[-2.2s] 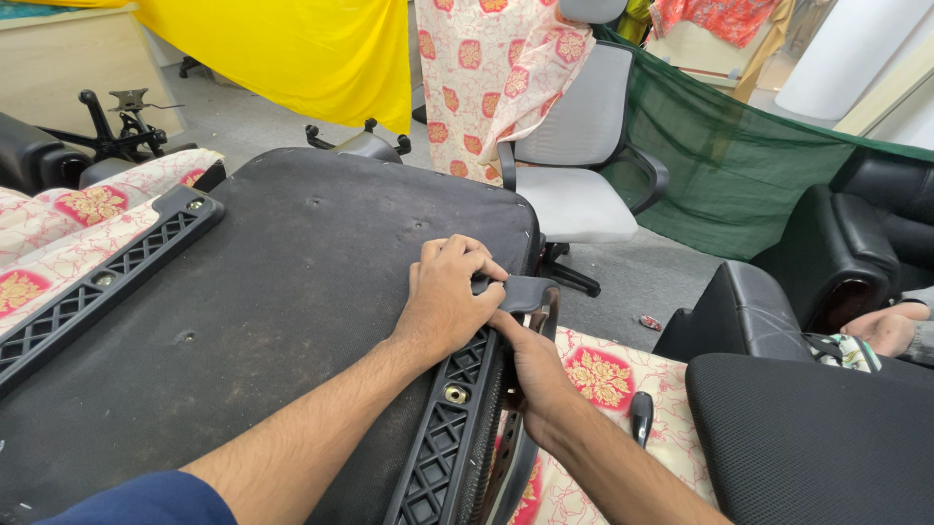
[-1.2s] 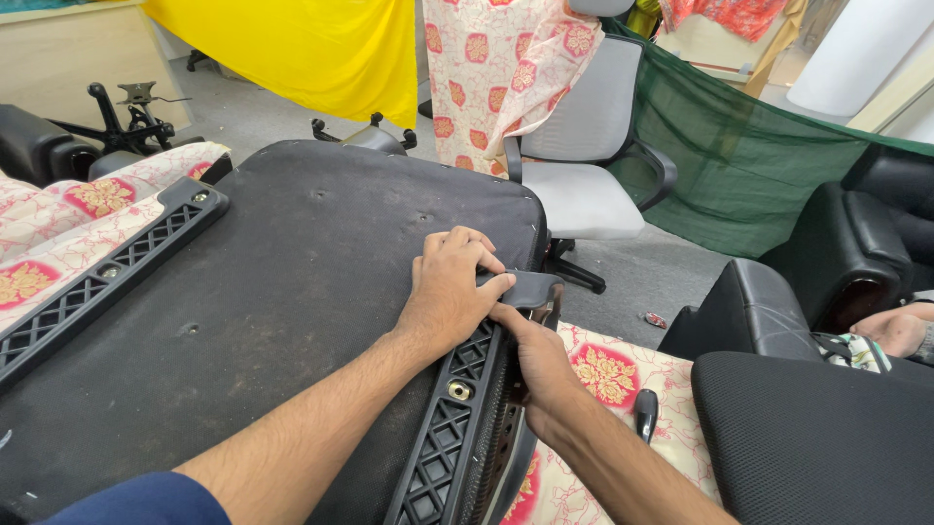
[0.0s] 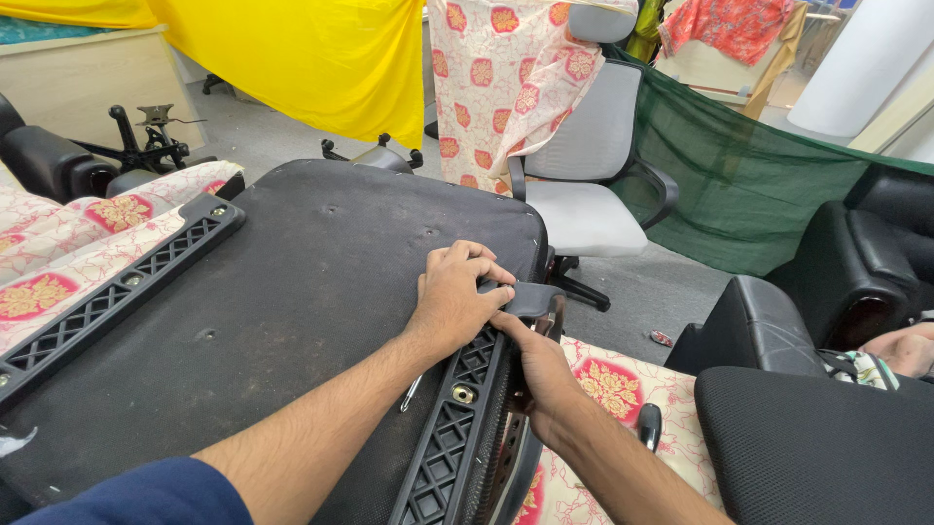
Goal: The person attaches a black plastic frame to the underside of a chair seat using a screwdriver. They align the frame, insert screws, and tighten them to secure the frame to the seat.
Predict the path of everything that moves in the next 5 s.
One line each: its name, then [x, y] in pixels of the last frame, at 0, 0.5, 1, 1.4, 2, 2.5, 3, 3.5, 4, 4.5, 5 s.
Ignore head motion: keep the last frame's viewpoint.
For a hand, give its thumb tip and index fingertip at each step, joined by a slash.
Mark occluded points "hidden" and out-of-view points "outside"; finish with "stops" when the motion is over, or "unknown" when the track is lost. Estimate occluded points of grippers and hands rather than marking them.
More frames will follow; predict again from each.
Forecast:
black-handled screwdriver: [413, 389] [413, 389] [413, 389] [413, 389] [413, 389] [413, 389] [413, 389] [413, 389] [459, 310] [462, 308] [458, 298]
small metal screw: hidden hidden hidden hidden hidden hidden [477, 289] [458, 312] [462, 309] [466, 307] [454, 309]
left hand: [511, 296]/[505, 288] [507, 299]/[507, 288] [516, 302]/[504, 282] [512, 297]/[499, 288] [513, 295]/[496, 288] [518, 288]/[500, 278] [475, 297]/[461, 296] [468, 313]/[451, 311] [466, 313]/[453, 295] [475, 313]/[449, 289] [463, 310]/[446, 303]

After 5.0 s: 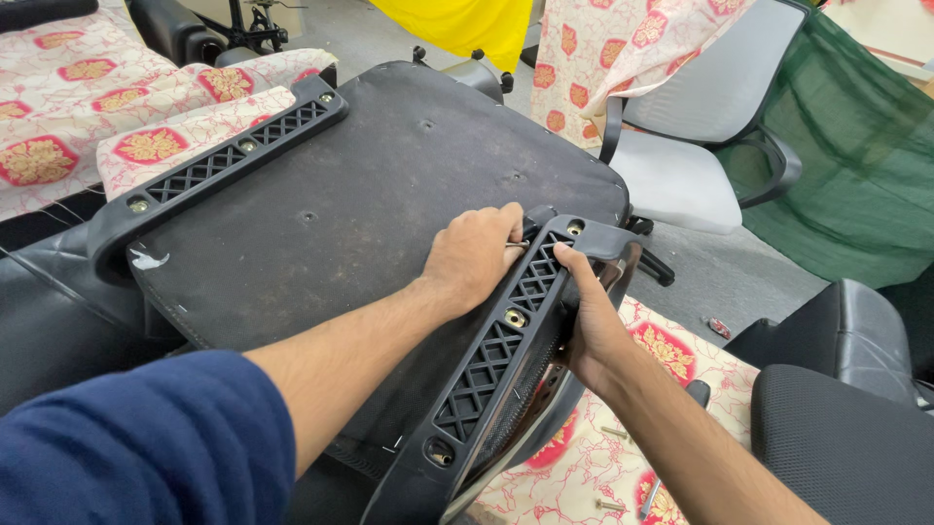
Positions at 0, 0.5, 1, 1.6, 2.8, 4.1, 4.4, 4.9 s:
black plastic armrest frame: [520, 325] [509, 326] [496, 332] [499, 353] [546, 382] [546, 382] [535, 386] [523, 390]
black-handled screwdriver: [533, 225] [367, 252] [347, 279] [352, 298] [491, 300] [512, 337] [616, 371] [686, 432]
small metal screw: [517, 244] [361, 264] [340, 295] [349, 315] [508, 321] hidden hidden [585, 410]
left hand: [525, 246]/[510, 235] [368, 272]/[346, 275] [353, 295]/[335, 300] [360, 317]/[342, 318] [509, 326]/[493, 332] [530, 280]/[535, 306] [490, 364]/[466, 318] [453, 387]/[434, 371]
right hand: [560, 250]/[534, 275] [544, 251]/[520, 274] [525, 246]/[511, 277] [505, 267]/[511, 300] [519, 307]/[508, 326] [559, 309]/[532, 325] [595, 329]/[599, 344] [651, 390]/[665, 410]

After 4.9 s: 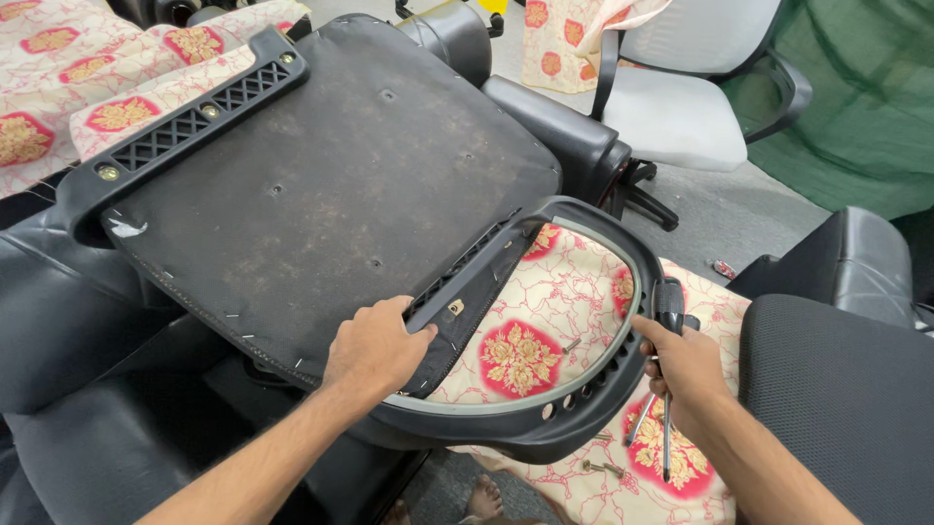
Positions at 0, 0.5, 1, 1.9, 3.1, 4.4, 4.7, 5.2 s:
black plastic armrest frame: [508, 328] [583, 267] [742, 380] [716, 267] stops
black chair seat: [333, 201] [333, 201] [333, 201] [342, 207] [310, 181] [368, 170] [380, 179] [379, 194]
black plastic armrest frame: [203, 114] [203, 114] [203, 114] [203, 114] [164, 57] [193, 95] [209, 98] [234, 129]
black-handled screwdriver: [668, 357] [664, 296] [905, 429] [641, 304] [507, 282] [560, 257] [578, 265] [570, 256]
left hand: [433, 327]/[415, 313] [568, 331]/[535, 296] [604, 371]/[612, 359] [226, 280]/[238, 288] [131, 131]/[86, 117] [228, 73]/[224, 116] [239, 75]/[238, 119] [259, 107]/[260, 147]
right hand: [638, 322]/[651, 340] [663, 233]/[646, 247] [861, 350]/[862, 363] [607, 279]/[617, 284] [482, 250]/[493, 272] [537, 229]/[546, 227] [548, 239]/[562, 236] [550, 228]/[559, 241]

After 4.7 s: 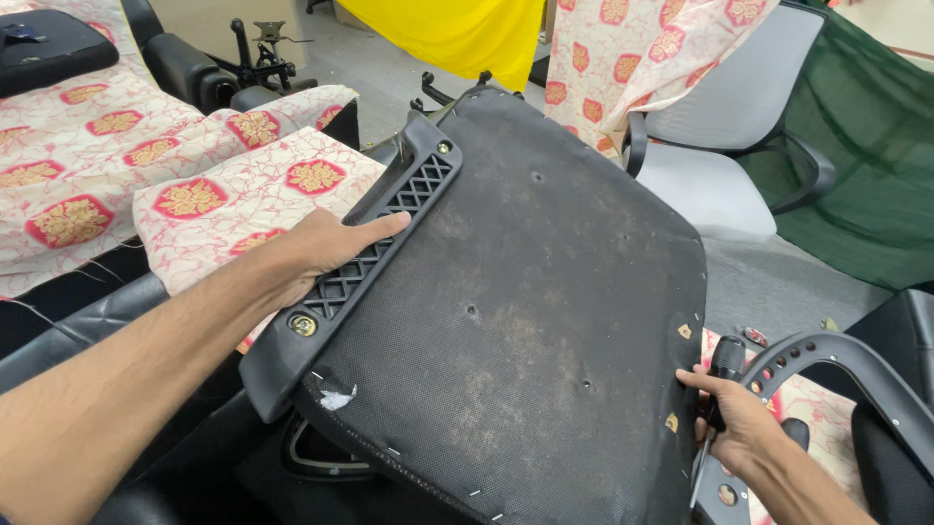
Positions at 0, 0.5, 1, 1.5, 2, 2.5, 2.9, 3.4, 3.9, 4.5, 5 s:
black chair seat: [525, 321] [522, 336] [534, 344] [524, 348] [528, 336] [530, 337] [545, 347] [530, 360] stops
black plastic armrest frame: [372, 248] [381, 270] [394, 278] [382, 284] [376, 289] [368, 293] [370, 302] [376, 293] stops
black-handled screwdriver: [717, 405] [712, 397] [583, 259] [438, 282] [413, 269] [391, 283] [391, 272] [414, 257] [399, 275] stops
left hand: [402, 222]/[376, 253] [406, 247]/[386, 275] [357, 276]/[361, 274] [358, 354]/[342, 340] [390, 380]/[321, 303] [378, 375]/[323, 310] [374, 378]/[324, 309] [384, 372]/[329, 300] stops
right hand: [678, 372]/[691, 368] [686, 365]/[692, 375] [584, 232]/[569, 241] [410, 299]/[408, 276] [380, 315]/[383, 285] [360, 327]/[356, 294] [365, 317]/[370, 279] [385, 302]/[405, 276] [370, 326]/[356, 285] [370, 318]/[371, 263] [367, 313]/[367, 285]

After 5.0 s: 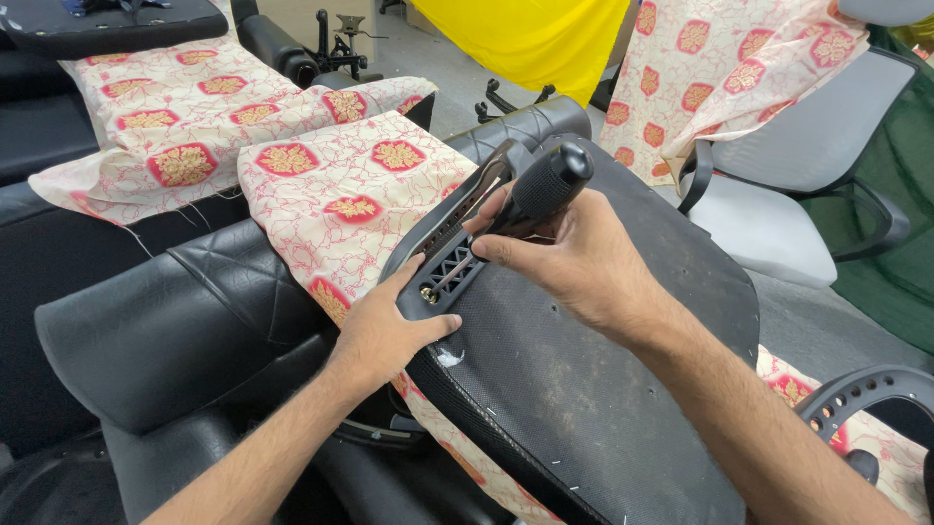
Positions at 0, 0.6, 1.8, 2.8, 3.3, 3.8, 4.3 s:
black-handled screwdriver: [514, 214] [519, 208] [491, 208] [507, 197] [503, 193] [519, 193] [525, 208]
left hand: [456, 326]/[412, 258] [453, 325]/[415, 251] [447, 324]/[434, 277] [444, 303]/[427, 245] [444, 287]/[448, 277] [453, 294]/[445, 251] [475, 274]/[463, 265]
right hand: [476, 247]/[476, 225] [484, 252]/[484, 226] [476, 249]/[464, 212] [482, 225]/[492, 206] [477, 226]/[480, 192] [509, 231]/[501, 177] [486, 241]/[498, 214]

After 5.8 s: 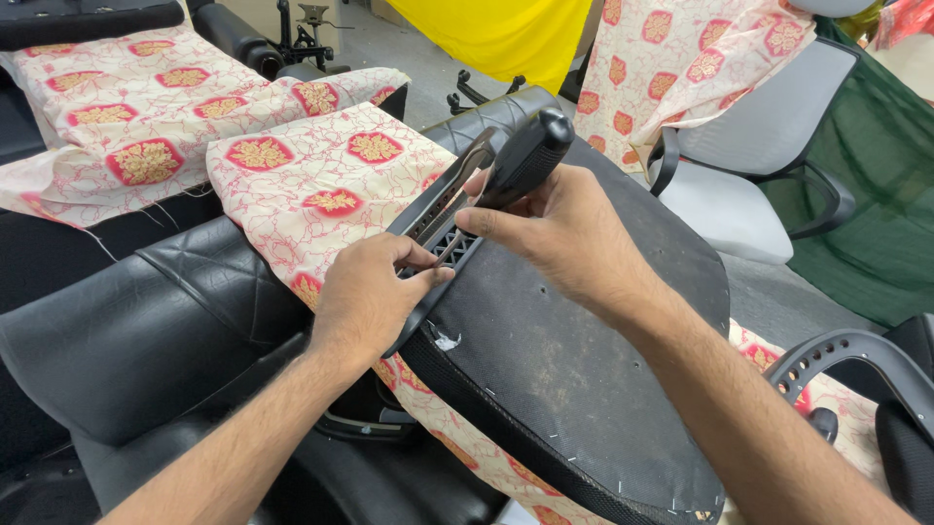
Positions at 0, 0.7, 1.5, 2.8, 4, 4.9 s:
black-handled screwdriver: [501, 187] [500, 181] [501, 186] [514, 179] [586, 158] [565, 147]
left hand: [450, 275]/[429, 270] [442, 277]/[425, 274] [442, 283]/[415, 283] [437, 285]/[419, 269] [455, 270]/[427, 238] [479, 266]/[474, 202]
right hand: [468, 224]/[470, 200] [472, 215]/[478, 195] [476, 222]/[472, 184] [484, 213]/[488, 168] [561, 168]/[580, 157] [535, 159]/[553, 152]

